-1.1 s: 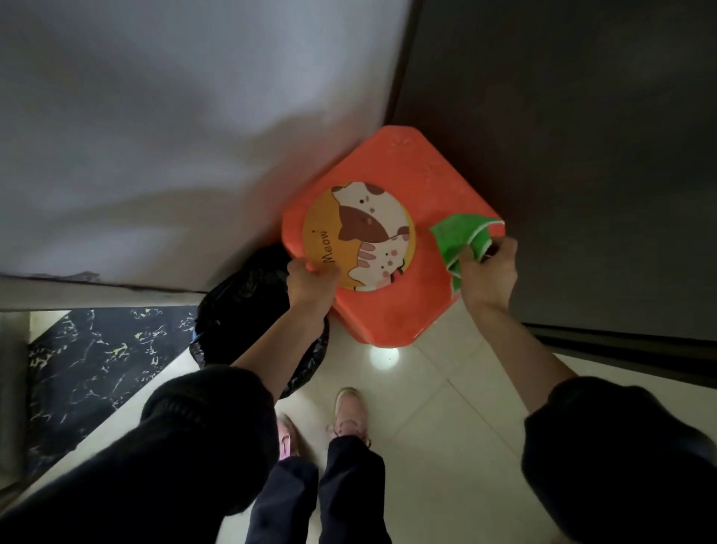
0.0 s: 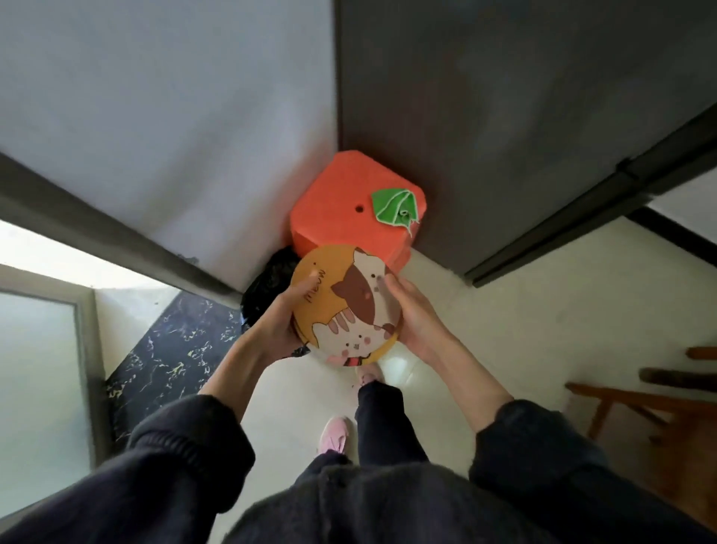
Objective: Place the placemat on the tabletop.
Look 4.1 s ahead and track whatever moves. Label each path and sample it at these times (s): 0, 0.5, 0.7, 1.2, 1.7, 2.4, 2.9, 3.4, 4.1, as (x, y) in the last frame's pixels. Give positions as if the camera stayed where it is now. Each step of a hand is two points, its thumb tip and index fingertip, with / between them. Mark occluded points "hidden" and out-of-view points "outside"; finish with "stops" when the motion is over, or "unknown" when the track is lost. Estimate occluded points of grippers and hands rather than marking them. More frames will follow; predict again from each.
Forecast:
orange cat placemat: (346, 304) (436, 512) outside outside outside outside outside stops
left hand: (320, 274)/(339, 279) (396, 464)/(426, 482) outside outside outside outside outside outside outside
right hand: (381, 274)/(374, 272) (497, 526)/(500, 505) outside outside outside outside outside outside outside

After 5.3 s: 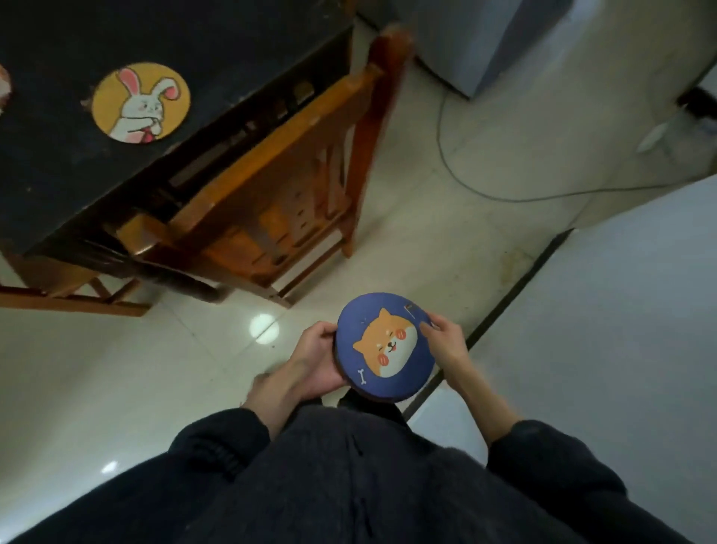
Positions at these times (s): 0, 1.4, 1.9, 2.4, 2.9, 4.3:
blue dog placemat: (385, 345) outside outside outside outside outside
left hand: (345, 330)/(374, 331) outside outside outside outside outside
right hand: (421, 324)/(414, 315) outside outside outside outside outside

